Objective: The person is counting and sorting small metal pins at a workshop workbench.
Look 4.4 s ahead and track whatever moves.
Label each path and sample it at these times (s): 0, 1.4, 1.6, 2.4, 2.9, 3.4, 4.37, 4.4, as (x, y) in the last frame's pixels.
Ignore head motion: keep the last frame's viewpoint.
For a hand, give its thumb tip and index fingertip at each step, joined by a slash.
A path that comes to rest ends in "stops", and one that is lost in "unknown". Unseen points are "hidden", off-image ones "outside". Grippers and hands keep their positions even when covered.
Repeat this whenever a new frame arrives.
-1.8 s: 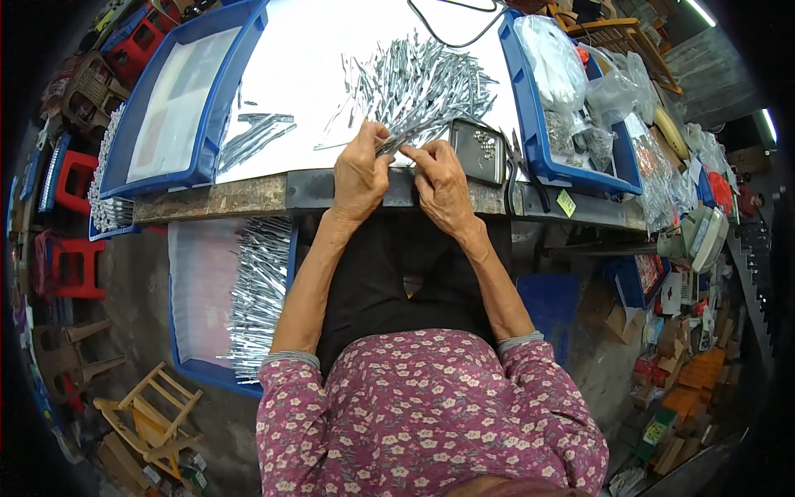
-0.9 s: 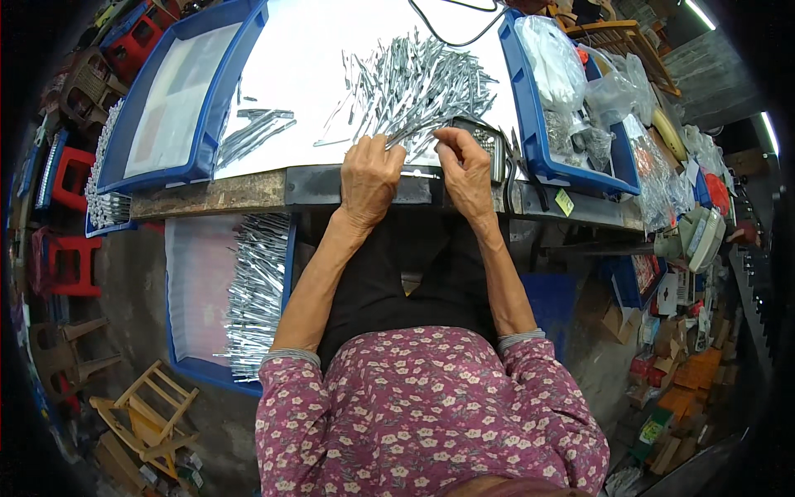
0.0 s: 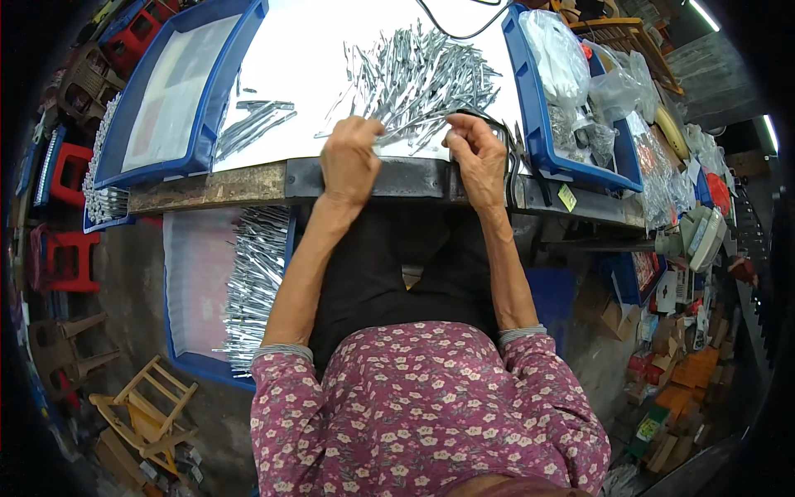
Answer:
bundle of metal pins: (395, 133) (325, 113) (330, 113) (354, 139) (362, 149) (379, 156) (350, 106) (346, 104)
left hand: (365, 138)/(375, 132) (347, 123)/(339, 101) (349, 125)/(342, 105) (358, 137)/(366, 127) (361, 137)/(371, 135) (377, 139)/(383, 135) (368, 119)/(363, 97) (364, 117)/(358, 95)
right hand: (449, 135)/(446, 121) (405, 135)/(401, 127) (403, 138)/(398, 130) (450, 144)/(448, 129) (433, 150)/(429, 138) (397, 163)/(395, 147) (386, 165)/(377, 145) (385, 167)/(376, 146)

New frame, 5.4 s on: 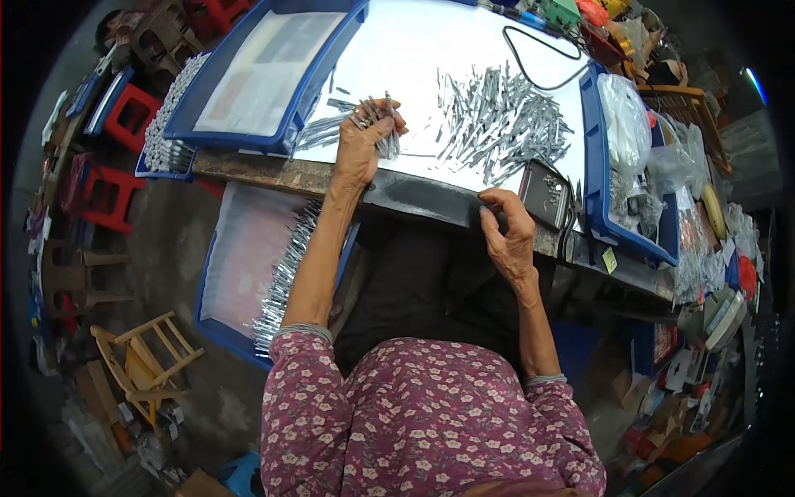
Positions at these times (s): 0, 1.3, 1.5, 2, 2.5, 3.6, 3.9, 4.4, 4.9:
left hand: (394, 119)/(395, 106) (458, 103)/(449, 100) (453, 102)/(453, 91) (425, 117)/(422, 98) (414, 132)/(414, 114) (411, 160)/(415, 141) (413, 154)/(416, 140) (420, 150)/(420, 134) (422, 144)/(427, 132)
right hand: (488, 210)/(487, 198) (467, 282)/(459, 281) (457, 285)/(449, 283) (481, 239)/(475, 233) (475, 190)/(478, 169) (474, 175)/(459, 157) (484, 178)/(472, 164) (460, 166)/(457, 158) (471, 176)/(472, 168)

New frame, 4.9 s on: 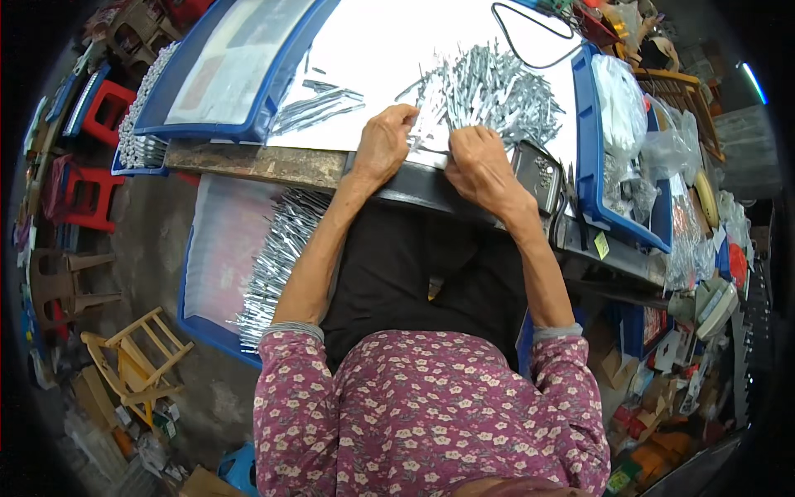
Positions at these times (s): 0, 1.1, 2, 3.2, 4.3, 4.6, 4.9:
thin metal pin: hidden (379, 138) (418, 146) (459, 181) (439, 241) (438, 230) (439, 227)
left hand: (405, 126)/(411, 113) (385, 149)/(384, 139) (414, 161)/(420, 158) (454, 198)/(453, 194) (433, 249)/(436, 252) (438, 240)/(436, 243) (439, 236)/(436, 240)
right hand: (458, 160)/(459, 151) (328, 66)/(324, 60) (427, 119)/(421, 123) (470, 160)/(464, 161) (509, 188)/(504, 179) (533, 197)/(526, 187) (528, 201)/(524, 191)

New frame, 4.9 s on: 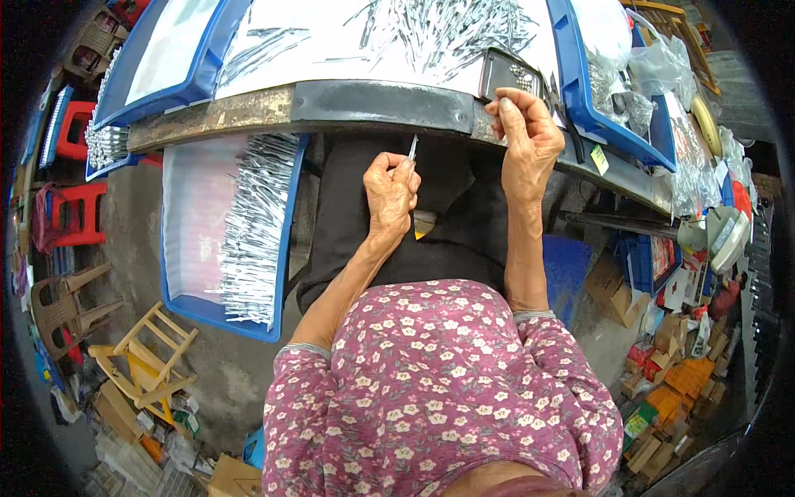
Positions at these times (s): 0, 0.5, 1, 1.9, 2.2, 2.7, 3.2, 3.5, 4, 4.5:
left hand: (413, 159)/(411, 165) (405, 148)/(404, 154) (408, 22)/(407, 18) (368, 60)/(365, 59) (286, 48)/(285, 41) (302, 51)/(300, 42) (254, 71)/(244, 60) (259, 68)/(250, 55) (262, 64)/(245, 65) (259, 55)/(256, 45)
right hand: (506, 103)/(500, 94) (501, 110)/(495, 103) (486, 118)/(481, 111) (465, 121)/(459, 116) (467, 120)/(460, 115) (467, 123)/(460, 118) (461, 126)/(456, 120) stops

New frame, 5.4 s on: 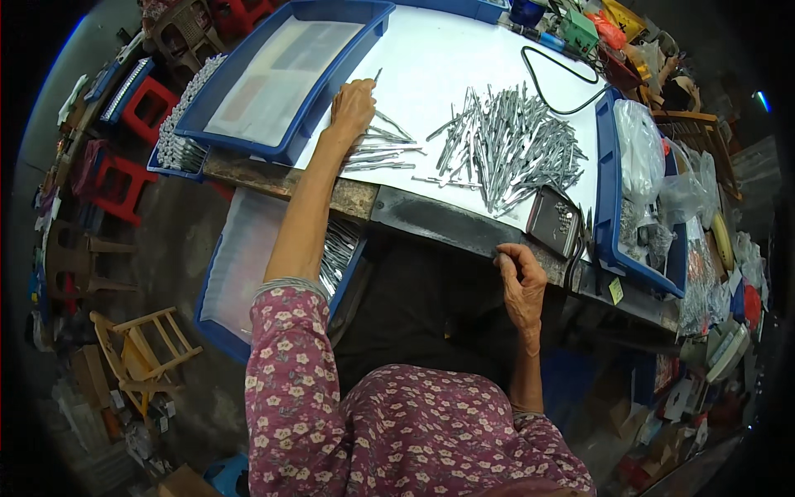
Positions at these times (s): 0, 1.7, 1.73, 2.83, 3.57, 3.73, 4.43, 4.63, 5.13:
thin metal pin: hidden hidden hidden (473, 154) (527, 226) stops
left hand: (364, 95)/(369, 94) (397, 131)/(403, 130) (397, 130)/(402, 129) (455, 155)/(456, 152) (519, 242)/(522, 240) (524, 241)/(527, 240) (523, 240)/(524, 235) (522, 242)/(522, 238) (522, 247)/(522, 244)
right hand: (504, 257)/(500, 251) (580, 249)/(578, 244) (580, 248)/(578, 242) (558, 231)/(562, 233) (571, 225)/(567, 225) (569, 226)/(564, 222) (540, 235)/(538, 230) stops

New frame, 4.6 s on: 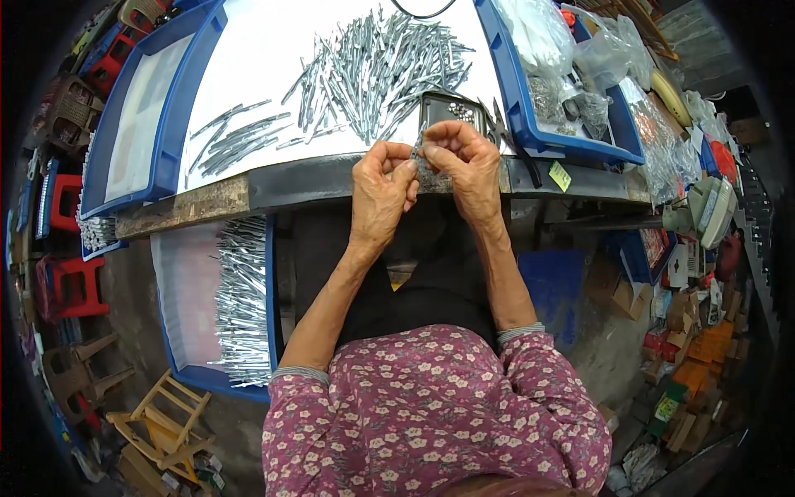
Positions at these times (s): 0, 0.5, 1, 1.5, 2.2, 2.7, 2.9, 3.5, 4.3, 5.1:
thin metal pin: (417, 145) (420, 145) (418, 149) (421, 153) (415, 150) (410, 159) (409, 159) (407, 161) (400, 161) (403, 154)
left hand: (413, 163)/(413, 158) (415, 168)/(415, 164) (410, 166)/(411, 163) (416, 170)/(415, 166) (404, 166)/(406, 166) (403, 173)/(404, 173) (403, 177)/(403, 174) (398, 177)/(402, 172) (395, 173)/(396, 167) (398, 165)/(400, 160)
right hand: (429, 148)/(428, 137) (430, 151)/(430, 144) (426, 156)/(430, 150) (429, 157)/(434, 155) (434, 167)/(434, 144) (475, 113)/(470, 104) (468, 115)/(464, 107) (452, 115)/(456, 111) (455, 117)/(458, 114) (413, 162)/(418, 151)

